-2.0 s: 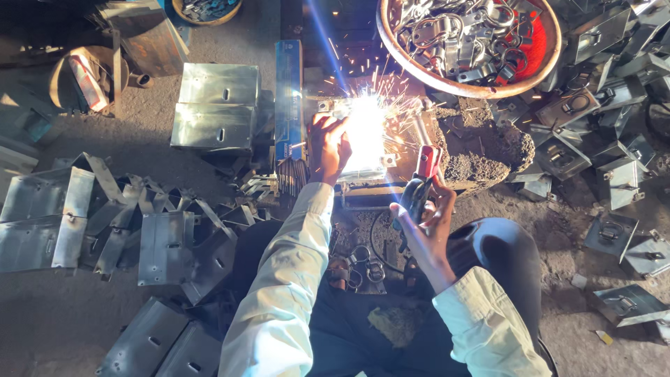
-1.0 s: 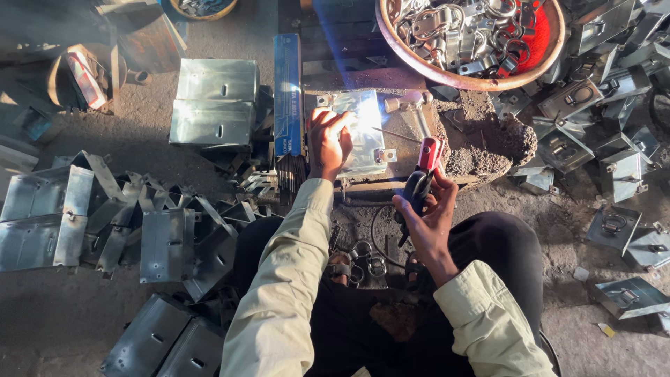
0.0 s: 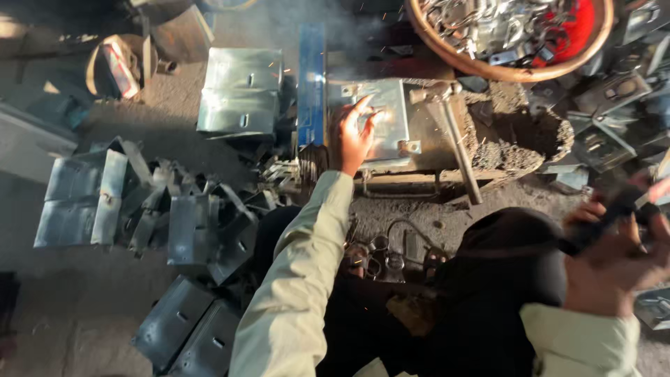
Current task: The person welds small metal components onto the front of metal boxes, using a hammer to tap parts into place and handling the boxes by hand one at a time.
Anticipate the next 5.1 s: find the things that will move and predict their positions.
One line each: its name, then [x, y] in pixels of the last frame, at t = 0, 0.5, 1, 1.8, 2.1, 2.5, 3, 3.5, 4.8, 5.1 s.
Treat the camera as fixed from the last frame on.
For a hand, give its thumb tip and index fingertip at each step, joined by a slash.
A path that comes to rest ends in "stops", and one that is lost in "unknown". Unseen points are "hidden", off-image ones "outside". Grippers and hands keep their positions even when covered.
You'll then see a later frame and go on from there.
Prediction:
red and black welding electrode holder: [623, 207] [581, 292] [598, 302] [598, 302] [598, 302] [598, 302] [637, 242] [495, 186] [499, 179] [501, 178]
galvanized metal box: [377, 123] [381, 130] [347, 99] [421, 164] [418, 163] [410, 153] [401, 120] [404, 132] stops
left hand: [376, 114]/[370, 97] [416, 164]/[350, 156] [330, 130]/[349, 132] [363, 186]/[425, 186] [362, 200]/[435, 196] [377, 181]/[404, 186] [361, 147]/[349, 96] [363, 161]/[347, 148] [326, 141]/[317, 135] [327, 140]/[318, 135]
right hand: [655, 227]/[625, 206] [599, 280]/[576, 292] [618, 287]/[619, 285] [450, 216]/[489, 172] [625, 274]/outside [607, 287]/[560, 304] [638, 237]/[609, 216] [435, 209]/[491, 166] [446, 211]/[487, 160] [452, 209]/[490, 155]

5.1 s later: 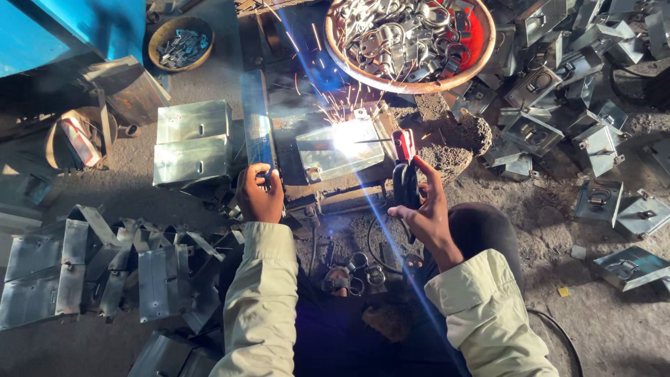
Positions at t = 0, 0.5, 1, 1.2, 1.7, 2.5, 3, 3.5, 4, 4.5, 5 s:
red and black welding electrode holder: [405, 173] [449, 164] [329, 219] [317, 214] [313, 209] [313, 203] [317, 202] [318, 202] [550, 181] [545, 243] [537, 256]
galvanized metal box: [340, 150] [340, 150] [340, 150] [340, 150] [340, 150] [340, 150] [340, 150] [340, 150] [340, 150] [350, 148] [379, 175]
left hand: [275, 172]/[266, 169] [272, 173]/[263, 171] [257, 171]/[250, 169] [254, 171]/[248, 169] [253, 171]/[246, 170] [244, 174]/[237, 172] [243, 174]/[237, 174] [241, 175]/[236, 174] [279, 173]/[273, 167] [326, 177]/[298, 128] [337, 199]/[343, 195]
right hand: [395, 211]/[416, 158] [436, 178]/[451, 154] [347, 253]/[351, 215] [348, 246]/[338, 215] [345, 242]/[337, 208] [335, 241]/[334, 201] [333, 240]/[331, 204] [333, 242]/[332, 207] [595, 197]/[554, 175] [552, 236]/[536, 242] [457, 277]/[462, 264]

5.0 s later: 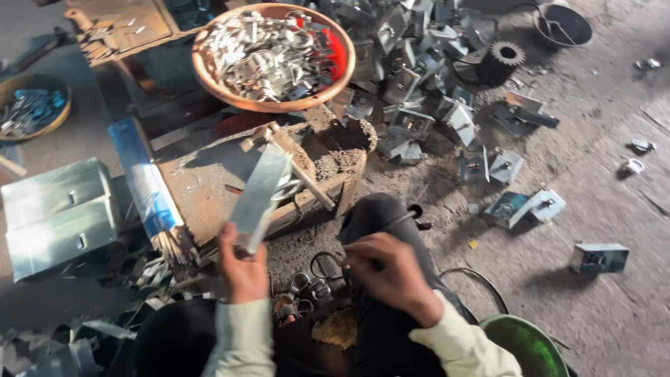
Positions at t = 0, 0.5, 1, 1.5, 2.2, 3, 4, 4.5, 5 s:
galvanized metal box: hidden hidden outside outside [180, 231] [248, 216] stops
metal-handled hammer: [298, 170] [298, 170] [298, 170] [298, 170] [241, 173] [222, 158] stops
metal ring latch: hidden hidden hidden hidden hidden hidden [233, 186] [229, 191] [243, 204]
left hand: [226, 233]/[234, 227] [281, 268]/[257, 234] outside outside [165, 220]/[150, 209] [163, 177]/[162, 175] [235, 190]/[237, 198] [225, 196]/[227, 194] [244, 207]/[238, 207]
right hand: [356, 259]/[355, 246] [421, 164]/[422, 156] [262, 205]/[256, 196] [277, 204]/[267, 192] [263, 197]/[254, 188] [223, 82]/[216, 54] [241, 198]/[230, 180] [247, 204]/[230, 179] [246, 212]/[234, 203]

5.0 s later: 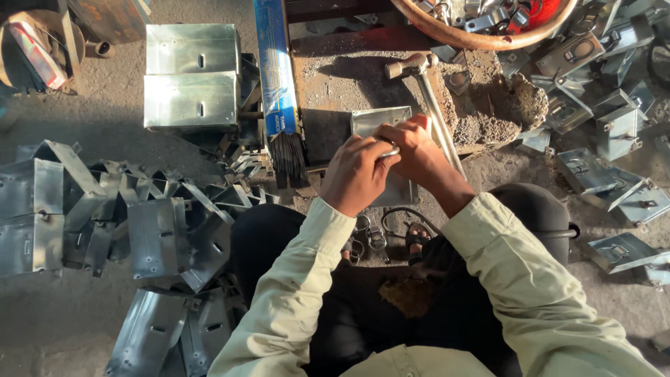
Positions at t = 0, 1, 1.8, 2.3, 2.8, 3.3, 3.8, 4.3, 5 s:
galvanized metal box: [384, 157] [379, 147] [382, 143] [385, 151] [379, 151] [349, 74] [335, 97] [336, 89] [310, 74]
metal-handled hammer: [437, 113] [432, 102] [535, 286] [435, 186] [418, 190] [452, 193] [386, 218] [418, 176] [438, 134]
metal ring latch: [389, 150] [381, 161] [386, 154] [382, 159] [377, 161] hidden hidden hidden hidden
left hand: [397, 157]/[390, 154] [378, 199]/[390, 185] [391, 198]/[396, 183] [397, 202]/[395, 176] [397, 200]/[392, 177] [344, 50]/[332, 40] [325, 55]/[322, 72] [333, 41]/[322, 66] [276, 45]/[293, 49]
right hand: [381, 155]/[375, 140] [430, 139]/[448, 131] [456, 254]/[453, 238] [457, 208]/[453, 202] [439, 195]/[446, 166] [437, 198]/[454, 165] [392, 200]/[389, 172] [420, 179]/[423, 153] [431, 135]/[432, 108]

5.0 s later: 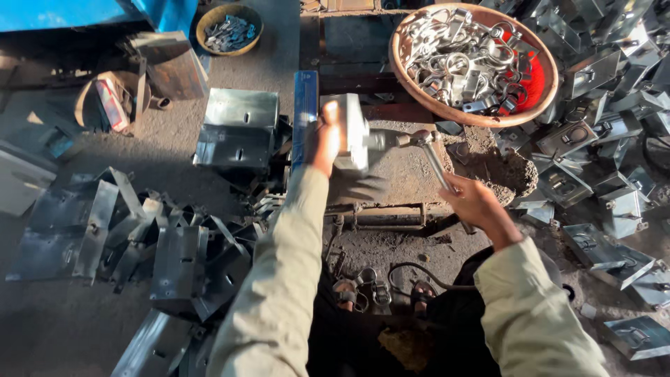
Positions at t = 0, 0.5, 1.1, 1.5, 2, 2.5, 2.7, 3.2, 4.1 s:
red and black welding electrode holder: [568, 293] [568, 293] [614, 249] [473, 199] [445, 194] [439, 194] stops
galvanized metal box: [345, 132] [375, 158] stops
metal-handled hammer: [440, 173] [457, 152] stops
left hand: [322, 109]/[334, 112] [353, 164]/[353, 162] [357, 152]/[367, 141] [375, 149]/[375, 144] [362, 150]/[372, 140] [365, 147]/[373, 141] stops
right hand: [444, 187]/[446, 166] [629, 313]/[600, 324] [641, 264]/[618, 246] [456, 218]/[468, 205] [411, 219]/[450, 194] [406, 220]/[442, 194] stops

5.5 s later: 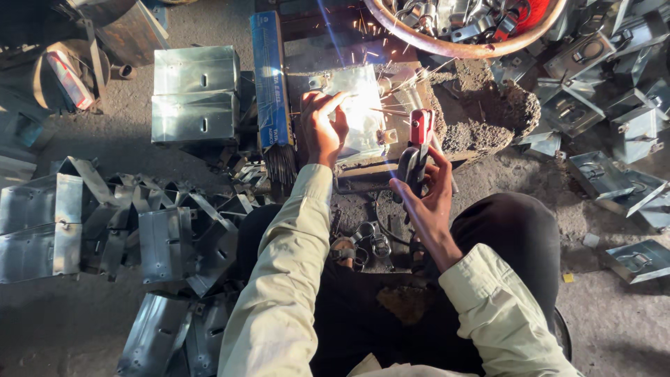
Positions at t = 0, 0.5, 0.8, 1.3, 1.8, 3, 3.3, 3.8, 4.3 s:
red and black welding electrode holder: [416, 153] [418, 152] [414, 152] [413, 153] [474, 154] [572, 281] [568, 287] stops
galvanized metal box: [351, 113] [351, 113] [351, 113] [351, 113] [351, 113] [351, 113] [351, 113] [353, 109] [308, 112]
left hand: [338, 107]/[345, 93] [336, 104]/[340, 96] [339, 105]/[346, 95] [340, 107]/[347, 95] [336, 108]/[341, 97] [268, 164]/[325, 138] [365, 175]/[337, 136] [390, 149]/[329, 140] [286, 125]/[304, 123]
right hand: [394, 182]/[427, 146] [393, 181]/[430, 147] [390, 182]/[425, 147] [390, 184]/[424, 148] [448, 165]/[486, 139] [572, 258]/[551, 268] [637, 254]/[648, 242] [472, 227]/[476, 207] [445, 241]/[443, 228]

